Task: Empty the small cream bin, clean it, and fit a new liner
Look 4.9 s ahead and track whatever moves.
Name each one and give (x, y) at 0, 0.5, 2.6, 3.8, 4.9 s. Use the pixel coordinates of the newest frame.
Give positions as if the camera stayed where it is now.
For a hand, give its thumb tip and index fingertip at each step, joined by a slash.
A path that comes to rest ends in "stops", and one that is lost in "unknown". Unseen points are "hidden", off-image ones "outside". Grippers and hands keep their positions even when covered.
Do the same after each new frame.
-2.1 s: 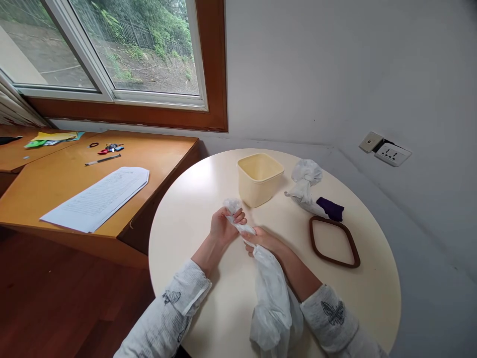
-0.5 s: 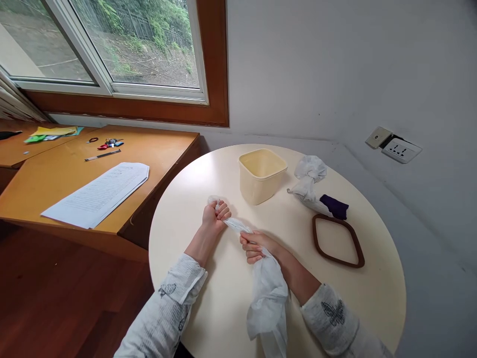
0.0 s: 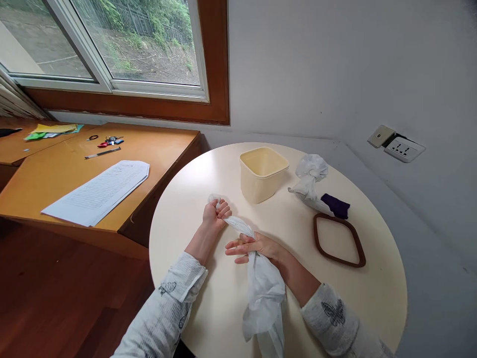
white plastic bin liner: (262, 273) (265, 271) (367, 154) (273, 152) (295, 139)
small cream bin: (263, 175) (263, 175) (263, 175) (265, 184) (266, 200)
left hand: (222, 199)/(218, 202) (215, 197)/(211, 200) (201, 193)/(199, 192) (264, 198)/(240, 156) (276, 166)/(264, 163)
right hand: (240, 251)/(246, 244) (243, 235)/(235, 242) (382, 161)/(373, 185) (289, 132)/(280, 138) (326, 152)/(310, 140)

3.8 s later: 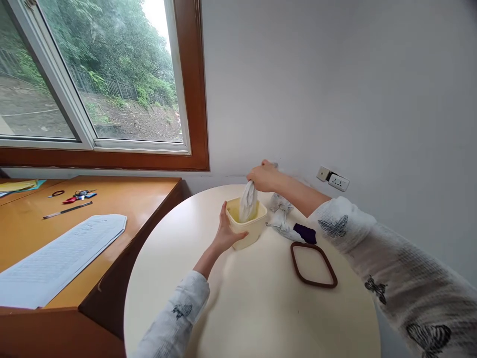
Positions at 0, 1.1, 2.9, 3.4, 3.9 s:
white plastic bin liner: (250, 197) (262, 190) (255, 240) (244, 233) (245, 242)
small cream bin: (247, 223) (249, 237) stops
left hand: (247, 236)/(225, 202) (252, 209)/(243, 207) (205, 221)/(205, 229) (220, 213)/(222, 218) (211, 226)/(205, 220)
right hand: (258, 183)/(253, 187) (280, 198)/(271, 190) (299, 225)/(295, 229) unknown

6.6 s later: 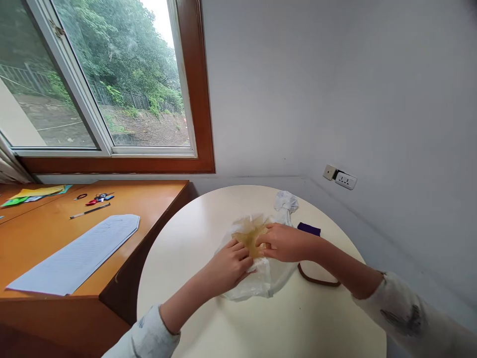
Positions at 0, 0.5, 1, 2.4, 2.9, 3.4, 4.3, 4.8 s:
white plastic bin liner: (256, 261) (256, 256) (254, 257) (256, 268) (255, 265) (253, 263) (255, 252) (256, 250)
small cream bin: (252, 252) (255, 250) (254, 250) (260, 264) (259, 262) (252, 255) (257, 244) (257, 243)
left hand: (255, 270)/(247, 270) (253, 261)/(229, 220) (250, 269)/(227, 225) (248, 276)/(253, 288) (245, 275)/(250, 288) (246, 262)/(246, 267) (246, 255)/(247, 242) (247, 264)/(225, 229)
right hand: (262, 250)/(262, 253) (262, 259)/(278, 219) (259, 270)/(264, 230) unknown

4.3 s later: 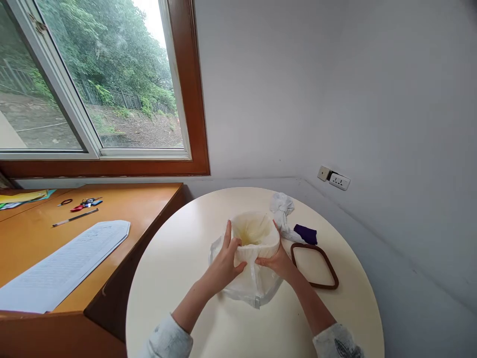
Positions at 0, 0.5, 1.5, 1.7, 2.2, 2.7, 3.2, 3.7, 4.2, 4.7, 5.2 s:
brown square bin rim: (315, 266) (315, 266) (316, 261) (320, 250) (263, 246) (255, 256) (254, 290) (262, 254) (259, 227) (256, 222) (253, 221)
left hand: (242, 261)/(244, 248) (243, 270)/(220, 234) (220, 257)/(219, 249) (213, 253)/(214, 257) (240, 257)/(237, 244) (230, 251)/(232, 238) (237, 256)/(244, 251) (231, 260)/(228, 235) (245, 253)/(233, 217) (245, 244)/(233, 215) (240, 241)/(238, 223)
right hand: (256, 261)/(273, 222) (286, 246)/(282, 236) (317, 283)/(317, 283) (320, 286)/(318, 283) (272, 288)/(263, 293) (290, 266)/(288, 246) (275, 270)/(264, 255) (286, 258)/(284, 235) (284, 227)/(277, 217) (279, 224)/(271, 218) (274, 225)/(270, 214)

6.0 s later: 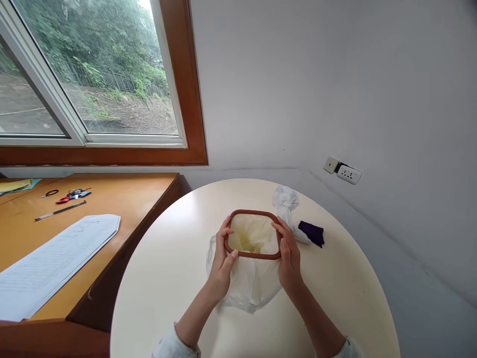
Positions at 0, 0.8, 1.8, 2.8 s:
white plastic bin liner: (250, 263) (253, 265) (263, 284) (350, 279)
small cream bin: (253, 254) (256, 255) (269, 274) (355, 272)
brown square bin rim: (253, 234) (256, 234) (274, 257) (369, 254)
left hand: (237, 247)/(236, 232) (243, 253)/(241, 236) (242, 261)/(242, 237) (238, 274)/(234, 277)
right hand: (283, 239)/(272, 226) (285, 239)/(276, 227) (275, 289)/(285, 286) (365, 281)/(384, 277)

